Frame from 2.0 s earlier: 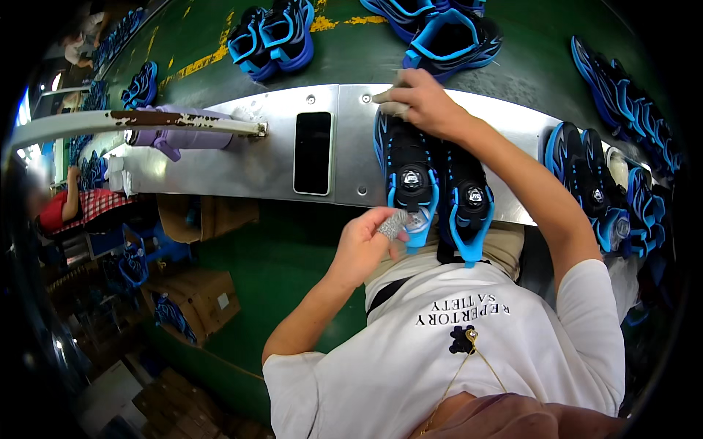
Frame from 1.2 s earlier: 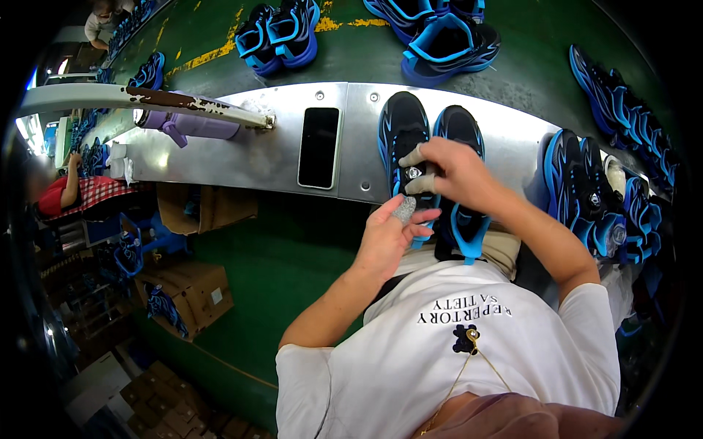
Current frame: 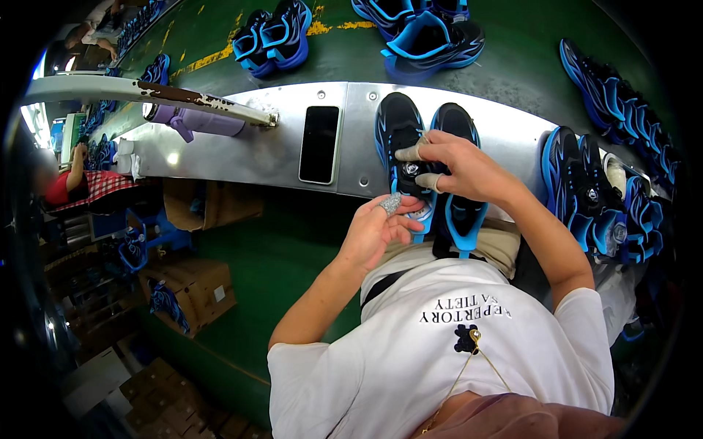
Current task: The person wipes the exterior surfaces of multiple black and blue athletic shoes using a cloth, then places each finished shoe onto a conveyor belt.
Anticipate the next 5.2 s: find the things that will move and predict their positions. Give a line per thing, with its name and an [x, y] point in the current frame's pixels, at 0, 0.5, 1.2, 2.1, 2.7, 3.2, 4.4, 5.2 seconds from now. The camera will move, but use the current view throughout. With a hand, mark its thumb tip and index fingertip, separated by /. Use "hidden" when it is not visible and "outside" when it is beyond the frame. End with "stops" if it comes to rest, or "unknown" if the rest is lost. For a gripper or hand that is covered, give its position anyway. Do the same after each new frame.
black and blue athletic shoe: [403, 160] [400, 158] [284, 12] [292, 21] stops
black and blue athletic shoe: [459, 178] [456, 177] [343, 14] [340, 26] stops
black and blue athletic shoe: [433, 48] [433, 48] [506, 4] [524, 17] stops
black and blue athletic shoe: [383, 14] [383, 14] [383, 14] outside [444, 156] [445, 158] [453, 161] [455, 159]
black and blue athletic shoe: hidden outside outside outside [506, 160] [508, 163] [505, 167] [508, 172]
left hand: [396, 198]/[414, 200] [441, 252]/[458, 217] [352, 38]/[343, 22] [418, 28]/[402, 21] [434, 207]/[437, 179] [438, 180]/[465, 169] [445, 183]/[461, 168] [454, 179]/[472, 162]
right hand: [426, 182]/[406, 159] [382, 98]/[390, 59] [493, 3]/outside [421, 17]/[419, 1] [533, 217]/[530, 179] [511, 178]/[503, 148] [487, 204]/[487, 183] [504, 196]/[499, 175]

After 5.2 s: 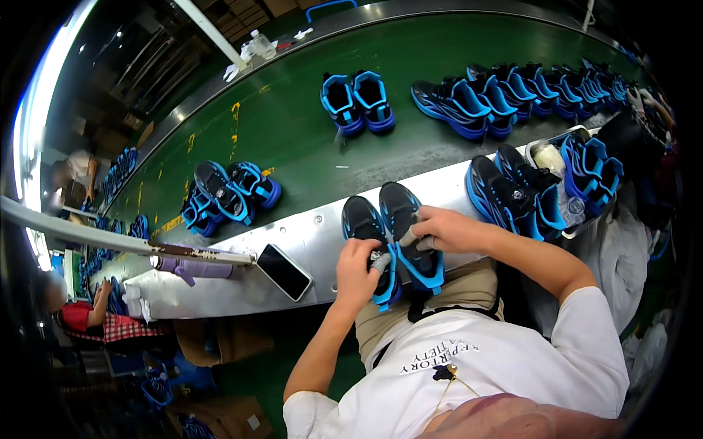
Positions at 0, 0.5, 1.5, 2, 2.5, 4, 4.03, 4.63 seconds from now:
left hand: [375, 263]/[381, 244] [383, 261]/[384, 239] [431, 265]/[437, 251] [432, 264]/[438, 252] [429, 266]/[435, 249] [393, 262]/[380, 242] [391, 261]/[377, 244] [388, 277]/[395, 269]
right hand: [418, 255]/[407, 242] [423, 254]/[412, 237] [430, 248]/[413, 237] [427, 246]/[415, 233] [426, 249]/[416, 234] [369, 219]/[356, 200] [369, 219]/[356, 200] [397, 256]/[373, 254]

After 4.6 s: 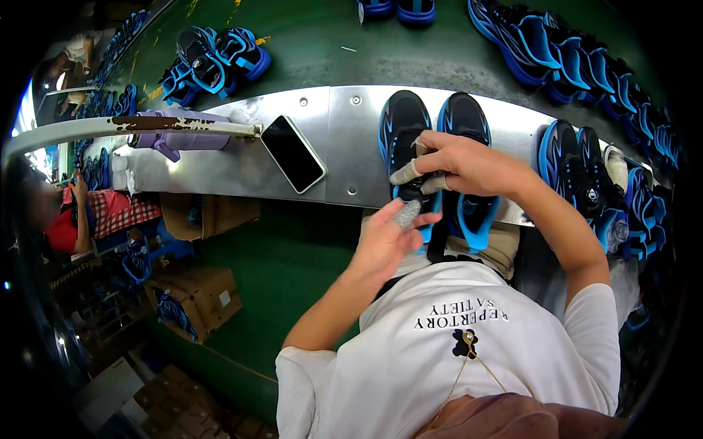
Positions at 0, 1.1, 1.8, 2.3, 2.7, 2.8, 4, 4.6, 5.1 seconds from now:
black and blue athletic shoe: [415, 11] [415, 11] [415, 11] [415, 11] [415, 11] [415, 11] [415, 11] [450, 73] [499, 177]
black and blue athletic shoe: [376, 8] [376, 8] [376, 8] [376, 8] [376, 8] [376, 8] [376, 8] [392, 86] [435, 172]
black and blue athletic shoe: [409, 165] [410, 168] [409, 168] [409, 166] [407, 170] [406, 167] [236, 37] [240, 44] [240, 44]
black and blue athletic shoe: [469, 170] [469, 170] [469, 170] [469, 170] [469, 170] [469, 170] [287, 18] [278, 20] [278, 20]
left hand: [410, 209]/[421, 200] [395, 203]/[391, 201] [417, 180]/[401, 172] [404, 187]/[399, 169] [396, 215]/[408, 214] [401, 215]/[415, 213] [272, 20]/[267, 8] [412, 137]/[409, 120] [428, 181]/[422, 138]
right hand: [432, 189]/[403, 175] [448, 150]/[445, 110] [429, 187]/[416, 152] [434, 182]/[418, 150] [424, 191]/[402, 166] [418, 188]/[406, 168] [443, 24]/[435, 4] [470, 116]/[460, 101] [493, 184]/[491, 134]

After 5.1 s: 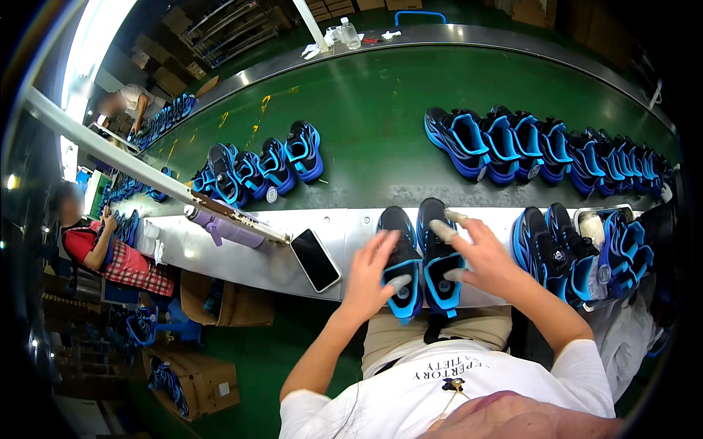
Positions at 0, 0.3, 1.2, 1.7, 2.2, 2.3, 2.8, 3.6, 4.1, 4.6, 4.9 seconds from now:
black and blue athletic shoe: [440, 255] [445, 255] [453, 256] [459, 256] [460, 257] [459, 253] [462, 257] [458, 255] stops
black and blue athletic shoe: [400, 261] [401, 265] [413, 268] [413, 275] [418, 275] [420, 273] [422, 269] [425, 259] stops
left hand: [402, 274]/[394, 241] [396, 281]/[414, 262] [418, 283]/[429, 277] [420, 284]/[429, 265] [429, 276]/[429, 264] [430, 278]/[430, 264] [422, 280]/[431, 258] [468, 281]/[474, 275] [472, 283]/[476, 284] [468, 287]/[476, 283] [467, 291]/[475, 282]
right hand: [452, 268]/[440, 229] [452, 261]/[440, 242] [464, 272]/[451, 264] [470, 274]/[452, 248] [469, 265]/[454, 254] [468, 265]/[454, 254] [466, 272]/[457, 255] [468, 269]/[443, 256] [468, 261]/[442, 245] [462, 272]/[434, 254] [463, 269]/[434, 249]

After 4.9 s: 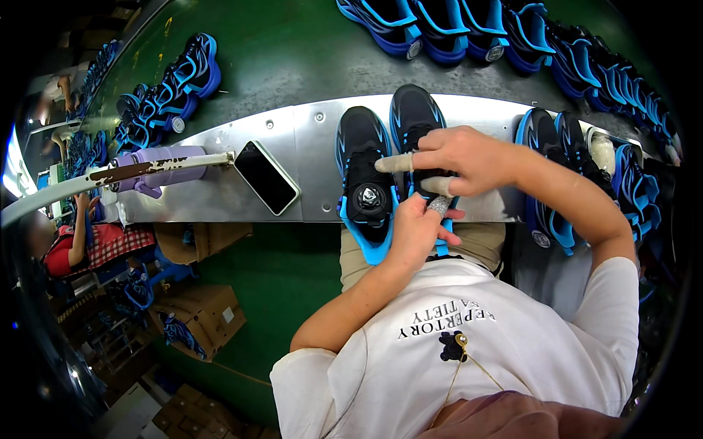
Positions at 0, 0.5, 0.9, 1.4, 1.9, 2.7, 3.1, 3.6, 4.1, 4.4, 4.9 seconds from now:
left hand: [437, 208]/[448, 196] [443, 203]/[452, 193] [445, 201]/[456, 192] [443, 202]/[455, 192] [400, 215]/[402, 191] [385, 215]/[391, 181] [376, 200]/[371, 166] [382, 216]/[385, 170] [382, 213]/[377, 187] [377, 216]/[384, 194] [384, 219]/[386, 195]
right hand: [429, 187]/[383, 163] [436, 187]/[384, 172] [434, 188]/[387, 175] [445, 184]/[418, 168] [430, 155]/[418, 130] [342, 144]/[330, 118] [343, 139]/[329, 114] [344, 139]/[331, 115] [345, 141]/[331, 117] [344, 142]/[332, 118] [342, 147]/[333, 126]

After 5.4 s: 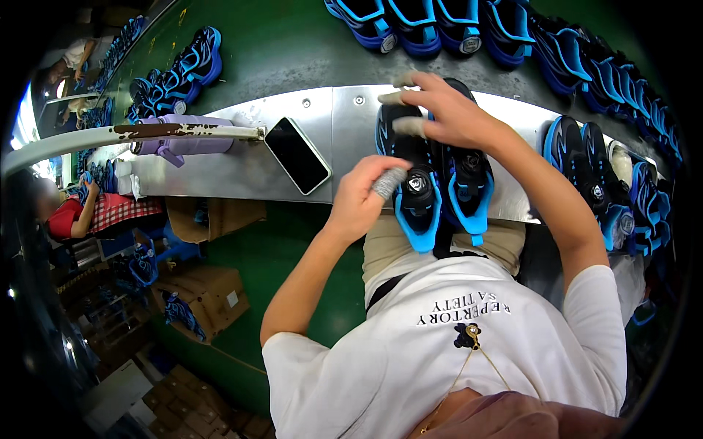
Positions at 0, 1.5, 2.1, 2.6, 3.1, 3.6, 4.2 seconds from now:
black and blue athletic shoe: [466, 161] [466, 161] [466, 161] [466, 161] [457, 156] [267, 15] [278, 15]
black and blue athletic shoe: [411, 171] [403, 168] [401, 171] [402, 166] [407, 161] [216, 38] [247, 38]
left hand: [396, 183]/[403, 167] [411, 219]/[421, 206] [405, 209]/[421, 200] [404, 213]/[417, 201] [449, 228]/[459, 200] [275, 53]/[258, 49] [374, 47]/[364, 35]
right hand: [402, 134]/[384, 100] [430, 179]/[414, 159] [414, 197]/[406, 182] [425, 209]/[402, 177] [457, 170]/[448, 150] [414, 46]/[427, 25] [419, 50]/[436, 38]

